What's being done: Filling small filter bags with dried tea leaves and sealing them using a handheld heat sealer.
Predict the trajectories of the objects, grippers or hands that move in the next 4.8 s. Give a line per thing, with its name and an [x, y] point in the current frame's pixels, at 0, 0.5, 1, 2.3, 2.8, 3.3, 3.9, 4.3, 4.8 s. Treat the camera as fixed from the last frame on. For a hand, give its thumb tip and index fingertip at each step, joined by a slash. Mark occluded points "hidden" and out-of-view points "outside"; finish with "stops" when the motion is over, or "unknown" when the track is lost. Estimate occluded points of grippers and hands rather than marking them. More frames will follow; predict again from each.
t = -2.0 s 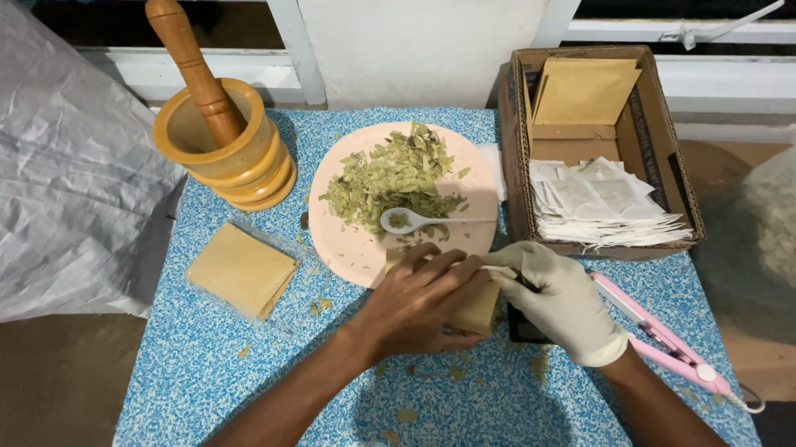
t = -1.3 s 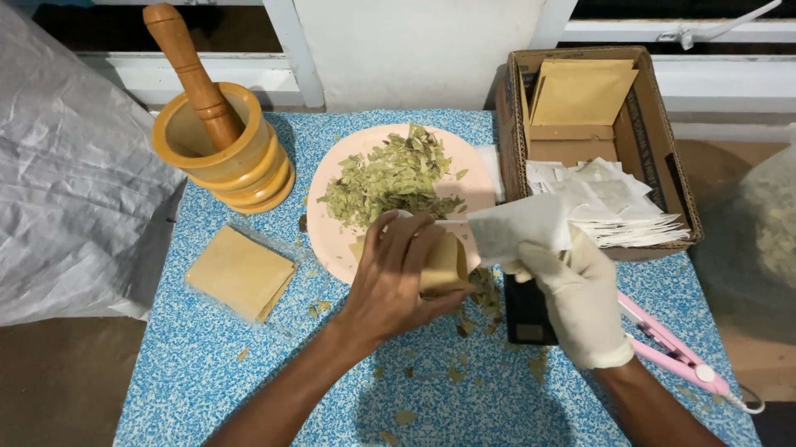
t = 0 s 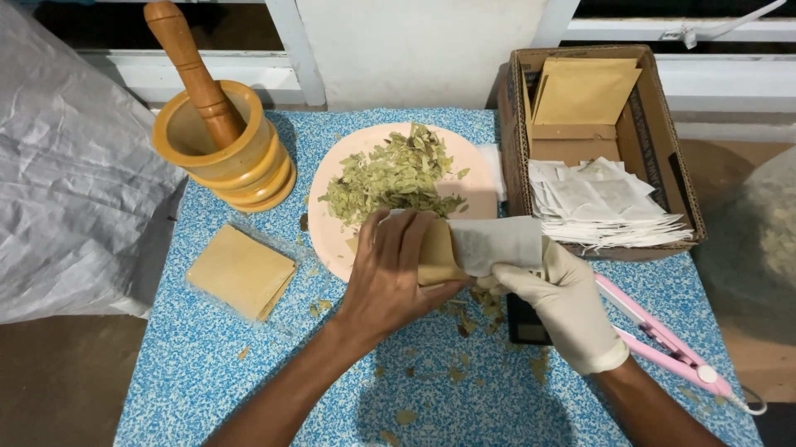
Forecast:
brown kraft paper pouch: [430, 253] [433, 256] [438, 261] [450, 295] [451, 298] [453, 304] [454, 307] stops
filled white tea filter bag: [495, 245] [496, 248] [488, 256] [488, 279] [495, 276] [495, 281] hidden hidden hidden
left hand: [466, 281]/[429, 217] [465, 284]/[433, 217] [462, 296]/[445, 222] [469, 346]/[470, 256] [472, 347]/[474, 254] [474, 354]/[477, 258] [477, 353]/[481, 270] [479, 360]/[487, 269] [479, 360]/[486, 272]
right hand: [481, 266]/[484, 247] [490, 265]/[490, 249] [488, 264]/[490, 258] [516, 295]/[484, 307] [522, 275]/[498, 312] [506, 318]/[484, 323] [497, 314]/[498, 329] [460, 338]/[455, 279] [452, 338]/[444, 261]

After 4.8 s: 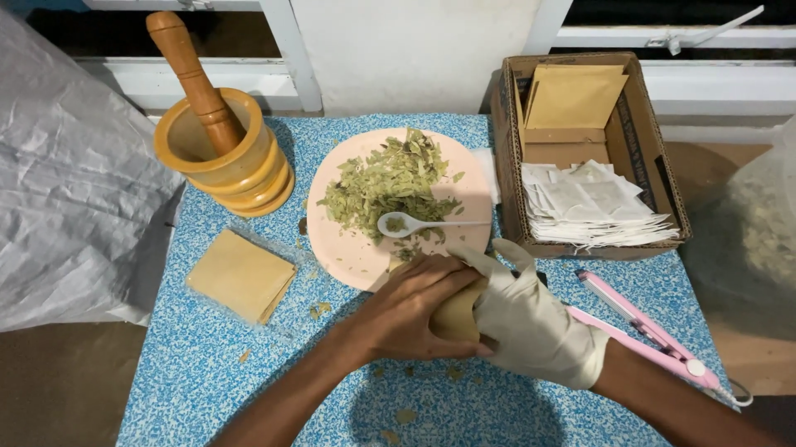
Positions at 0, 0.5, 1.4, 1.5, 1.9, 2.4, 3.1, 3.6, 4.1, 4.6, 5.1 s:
brown kraft paper pouch: [453, 312] [456, 312] [454, 308] [453, 307] [444, 294] [436, 270] [441, 283] [442, 292] [445, 302] [449, 305] [450, 308]
left hand: [477, 357]/[483, 272] [478, 359]/[487, 272] [478, 353]/[484, 273] [478, 353]/[482, 274] [473, 339]/[472, 257] [475, 319]/[460, 225] [477, 332]/[461, 237] [475, 345]/[466, 245] [469, 349]/[473, 255] [471, 351]/[478, 261] [474, 355]/[483, 266]
right hand: [451, 337]/[442, 262] [477, 339]/[469, 277] [474, 332]/[468, 281] [474, 330]/[462, 278] [495, 309]/[471, 313] [464, 257]/[459, 239] [478, 294]/[469, 282] [481, 310]/[472, 308] [478, 324]/[471, 308] [475, 329]/[490, 321] [479, 326]/[480, 324]

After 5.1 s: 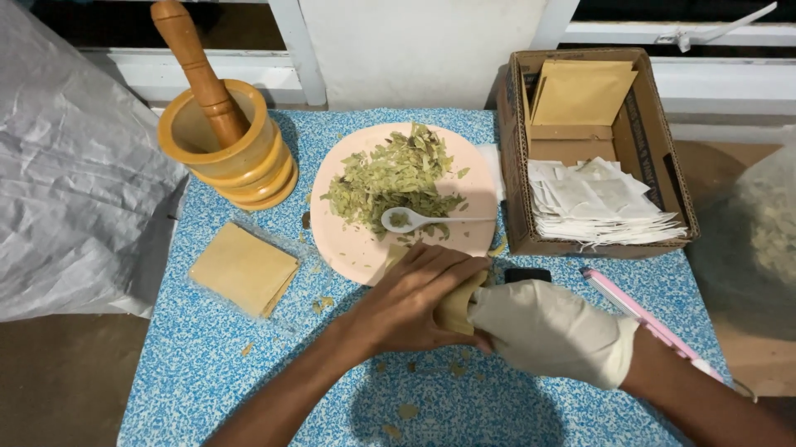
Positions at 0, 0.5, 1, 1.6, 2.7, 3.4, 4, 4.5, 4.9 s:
brown kraft paper pouch: [453, 305] [455, 308] [455, 309] [456, 311] [443, 289] [440, 265] [458, 282] [463, 290] [462, 293]
left hand: [477, 353]/[487, 263] [479, 356]/[486, 264] [480, 356]/[487, 267] [480, 350]/[490, 270] [480, 342]/[474, 244] [449, 247]/[436, 228] [468, 260]/[453, 252] [460, 261]/[440, 276] [447, 255]/[436, 277]
right hand: [482, 324]/[483, 322] [482, 322]/[489, 320] [483, 335]/[490, 335] [481, 337]/[491, 336] [494, 306]/[485, 304] [459, 254]/[450, 235] [450, 277]/[455, 260] [449, 274]/[455, 263] [459, 266]/[462, 261]

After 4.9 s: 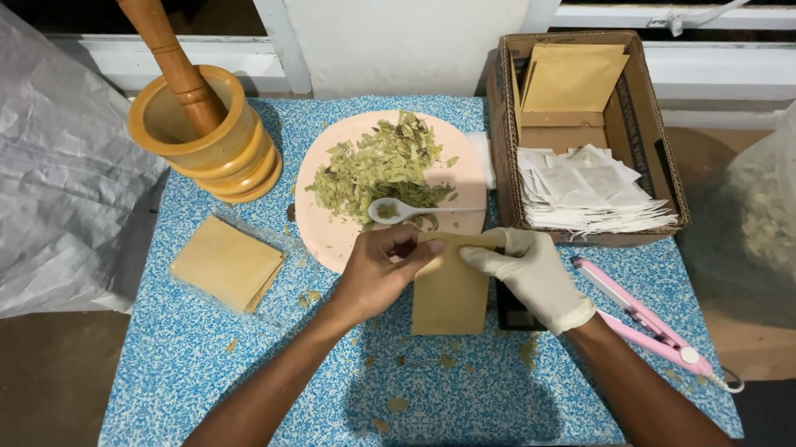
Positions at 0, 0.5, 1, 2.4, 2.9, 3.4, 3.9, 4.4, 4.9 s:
brown kraft paper pouch: [450, 284] [451, 287] [450, 283] [450, 261] [449, 254] [448, 257] stops
pink handheld heat sealer: [641, 324] [641, 324] [641, 324] [641, 324] [641, 324] [612, 308] [617, 306] [614, 300] [532, 253]
left hand: [436, 245]/[424, 268] [440, 249]/[437, 269] [439, 244]/[424, 268] [435, 243]/[433, 247] [430, 236]/[429, 242] [433, 240]/[435, 232] [432, 240]/[433, 236] [432, 241]/[435, 233] [430, 239]/[434, 229]
right hand: [448, 256]/[451, 251] [453, 254]/[454, 240] [457, 252]/[458, 235] [466, 242]/[470, 221] [475, 264]/[486, 224] [581, 325]/[594, 256] [617, 299]/[625, 282] [599, 325]/[620, 263] [520, 278]/[536, 225]

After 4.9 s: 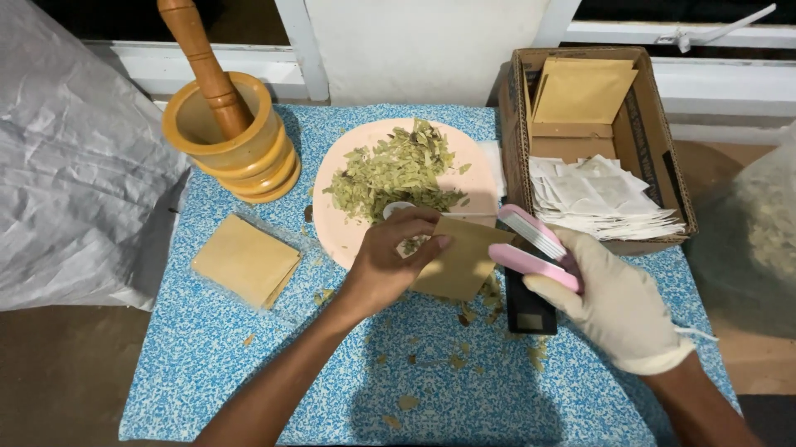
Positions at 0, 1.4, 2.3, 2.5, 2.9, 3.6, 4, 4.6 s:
brown kraft paper pouch: [458, 260] [461, 287] stops
pink handheld heat sealer: [546, 256] [508, 261] stops
left hand: [446, 242]/[449, 232] [459, 260]/[454, 261] [461, 260]/[457, 262] [461, 260]/[457, 262] [460, 260]/[457, 262] [464, 262]/[460, 259] stops
right hand: [532, 281]/[547, 232] [491, 280]/[503, 253] [494, 275]/[507, 259] [494, 275]/[508, 259] [494, 275]/[508, 260] [494, 276]/[511, 264] stops

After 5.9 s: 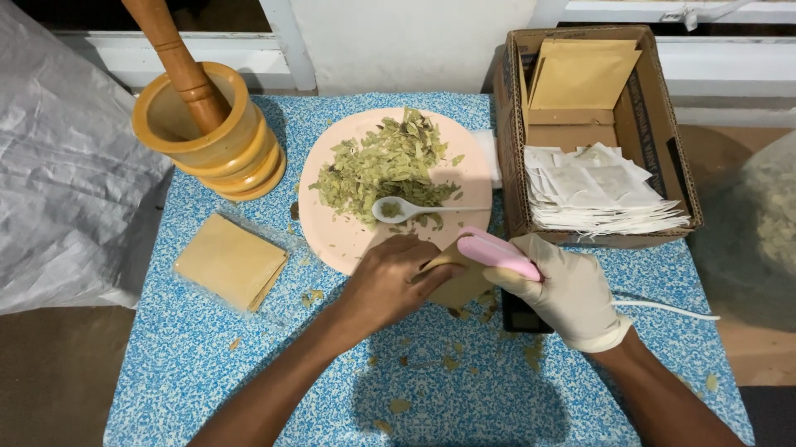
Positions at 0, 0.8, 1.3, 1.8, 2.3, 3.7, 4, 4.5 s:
left hand: [458, 263]/[446, 265] [458, 258]/[449, 264] [454, 260]/[455, 265] [454, 260]/[451, 261] [457, 258]/[455, 256] [462, 292]/[458, 270] [457, 296]/[461, 275] [456, 299]/[459, 268]

